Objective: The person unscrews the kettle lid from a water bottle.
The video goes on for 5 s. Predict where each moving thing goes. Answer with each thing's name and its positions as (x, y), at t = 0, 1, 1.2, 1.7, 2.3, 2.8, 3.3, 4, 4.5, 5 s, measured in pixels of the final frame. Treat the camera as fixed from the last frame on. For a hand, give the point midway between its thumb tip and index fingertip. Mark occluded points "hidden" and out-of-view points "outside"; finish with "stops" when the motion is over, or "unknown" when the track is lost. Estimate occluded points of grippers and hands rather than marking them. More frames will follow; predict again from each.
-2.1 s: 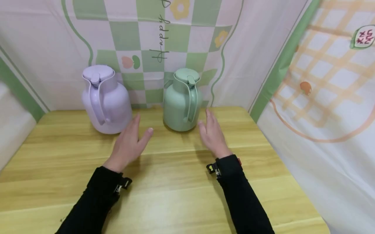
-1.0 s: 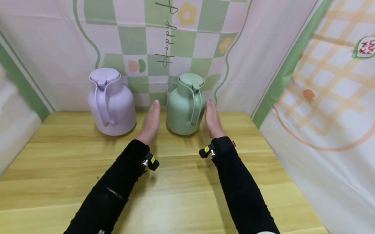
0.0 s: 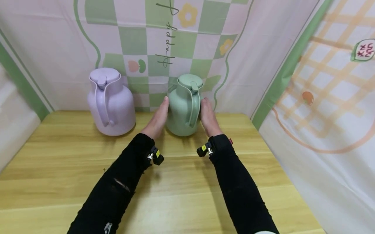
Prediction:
green thermos jug: (184, 110) (177, 118) (175, 120) (171, 125) (169, 128) (166, 131) (163, 134) (162, 138) stops
green jug lid: (190, 81) (182, 88) (181, 90) (175, 94) (172, 97) (169, 100) (166, 102) (164, 105) stops
left hand: (175, 96) (164, 102) (162, 104) (158, 109) (156, 109) (154, 111) (152, 114) (151, 118) (151, 120) unknown
right hand: (213, 97) (205, 110) (204, 107) (201, 108) (198, 110) (195, 113) (193, 115) (192, 119) (191, 120) (191, 121)

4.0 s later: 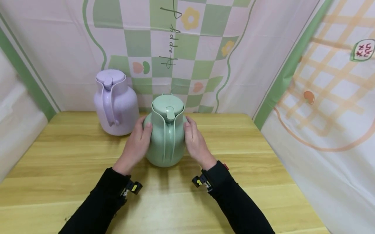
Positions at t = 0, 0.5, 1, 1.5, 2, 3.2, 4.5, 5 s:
right hand: (195, 118) (194, 120) (193, 121) (194, 121) (194, 120) (165, 141) (175, 144) (176, 144)

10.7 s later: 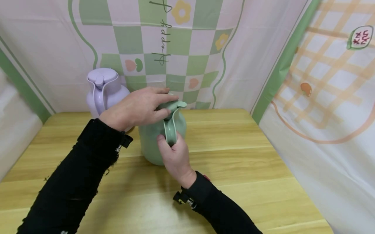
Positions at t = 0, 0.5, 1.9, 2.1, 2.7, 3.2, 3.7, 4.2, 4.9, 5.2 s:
left hand: (182, 105) (183, 104) (182, 100) (182, 100) (175, 104) (172, 106) (169, 108) (164, 108) (179, 101) (180, 103)

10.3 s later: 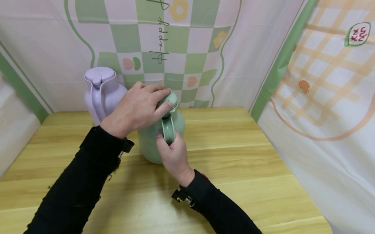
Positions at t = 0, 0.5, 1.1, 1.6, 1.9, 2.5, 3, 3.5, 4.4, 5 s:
left hand: (179, 97) (178, 97) (174, 98) (168, 99) (166, 103) (169, 103) (175, 98) (175, 99) (178, 99) (178, 99)

